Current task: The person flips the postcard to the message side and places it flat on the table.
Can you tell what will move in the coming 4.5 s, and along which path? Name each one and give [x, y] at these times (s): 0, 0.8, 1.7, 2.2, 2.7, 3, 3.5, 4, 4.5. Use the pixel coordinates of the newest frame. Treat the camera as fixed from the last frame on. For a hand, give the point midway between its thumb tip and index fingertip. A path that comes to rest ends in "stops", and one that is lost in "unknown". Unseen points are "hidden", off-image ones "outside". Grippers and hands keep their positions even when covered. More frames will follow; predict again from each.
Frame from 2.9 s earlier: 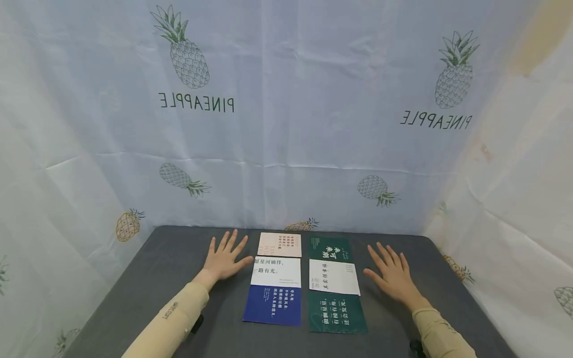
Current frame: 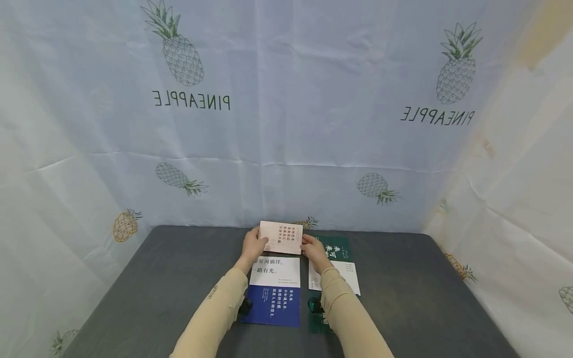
left hand: [261, 234] [260, 232] [258, 251] [257, 250] [258, 247] [271, 243] [300, 243] [311, 249] [311, 249]
right hand: [302, 242] [302, 238] [296, 251] [295, 252] [300, 244] [314, 242] [350, 248] [354, 252] [355, 251]

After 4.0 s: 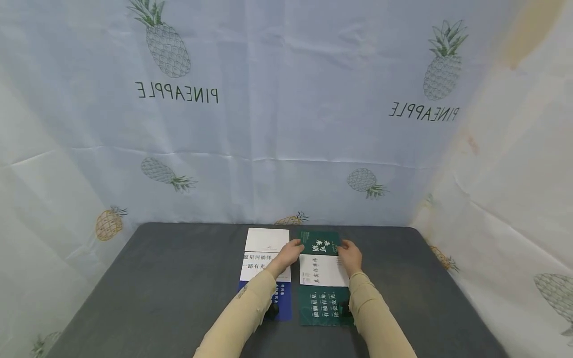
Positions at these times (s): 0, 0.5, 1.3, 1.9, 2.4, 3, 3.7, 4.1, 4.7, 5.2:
left hand: [302, 244] [301, 244] [303, 237] [304, 238] [306, 249] [306, 252] [305, 250] [300, 246] [286, 242] [265, 254]
right hand: [343, 246] [344, 245] [350, 234] [345, 238] [343, 246] [342, 250] [340, 251] [334, 243] [310, 239] [295, 251]

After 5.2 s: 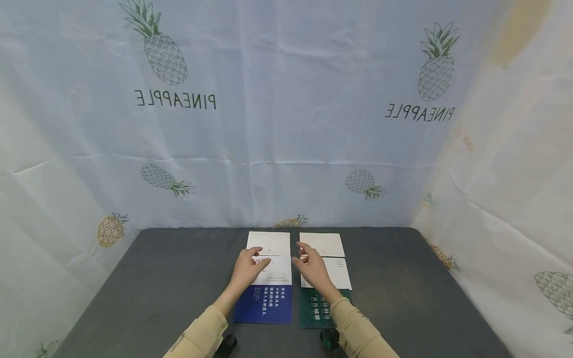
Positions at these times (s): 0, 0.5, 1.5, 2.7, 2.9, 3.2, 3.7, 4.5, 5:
left hand: [265, 257] [251, 268] [241, 264] [241, 261] [239, 261] [244, 264] stops
right hand: [294, 253] [286, 269] [286, 268] [292, 265] [292, 265] [288, 269] [287, 274] stops

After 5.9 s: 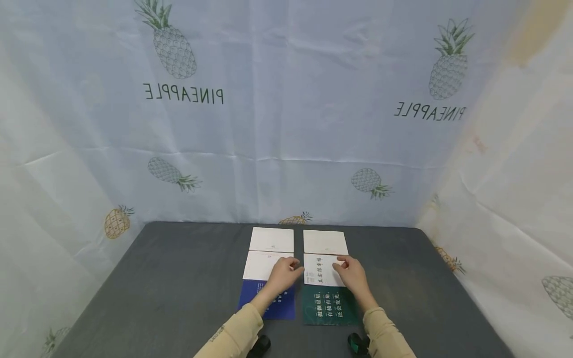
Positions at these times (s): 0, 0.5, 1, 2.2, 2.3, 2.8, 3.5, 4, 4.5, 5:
white postcard with one line of black calligraphy: [327, 270] [328, 271] [327, 271] [334, 260] [333, 263] [330, 267] stops
left hand: [302, 270] [309, 272] [307, 268] [311, 259] [310, 262] [310, 269] [313, 276] [313, 272] [301, 269] [267, 283]
right hand: [337, 265] [354, 274] [354, 273] [361, 264] [359, 267] [356, 274] [354, 277] [355, 276] [332, 274] [291, 295]

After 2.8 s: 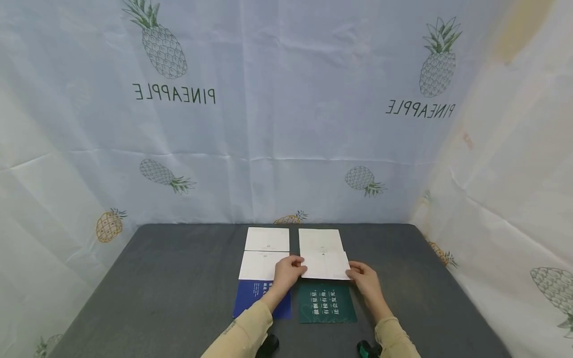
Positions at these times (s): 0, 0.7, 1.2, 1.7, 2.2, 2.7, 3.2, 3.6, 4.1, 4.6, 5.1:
blue postcard with white text: [257, 295] [257, 295] [257, 295] [257, 295] [257, 295] [260, 307] [260, 307] [261, 304] [262, 292] [263, 291] [262, 301]
left hand: [306, 268] [308, 274] [308, 270] [296, 267] [263, 283] [246, 299] [239, 299] [234, 298] [234, 288] [232, 293] [238, 303]
right hand: [351, 271] [349, 274] [350, 273] [327, 271] [287, 293] [282, 304] [287, 302] [291, 298] [290, 291] [292, 291] [286, 305]

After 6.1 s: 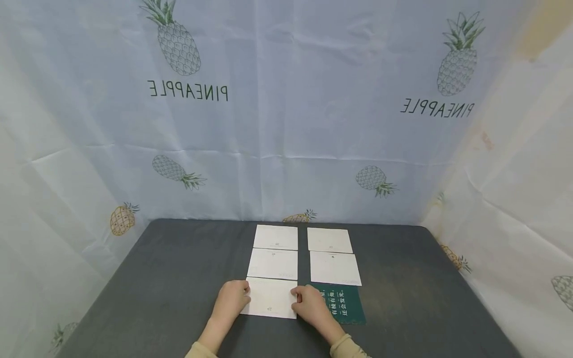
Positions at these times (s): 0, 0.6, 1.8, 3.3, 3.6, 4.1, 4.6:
teal postcard with three lines of white text: [339, 302] [339, 302] [334, 304] [347, 293] [349, 298] [344, 304] [344, 304]
left hand: [244, 302] [257, 296] [315, 310] [318, 294] [318, 299] [321, 311] [320, 312]
right hand: [292, 305] [303, 289] [363, 305] [377, 296] [377, 298] [367, 310] [367, 313]

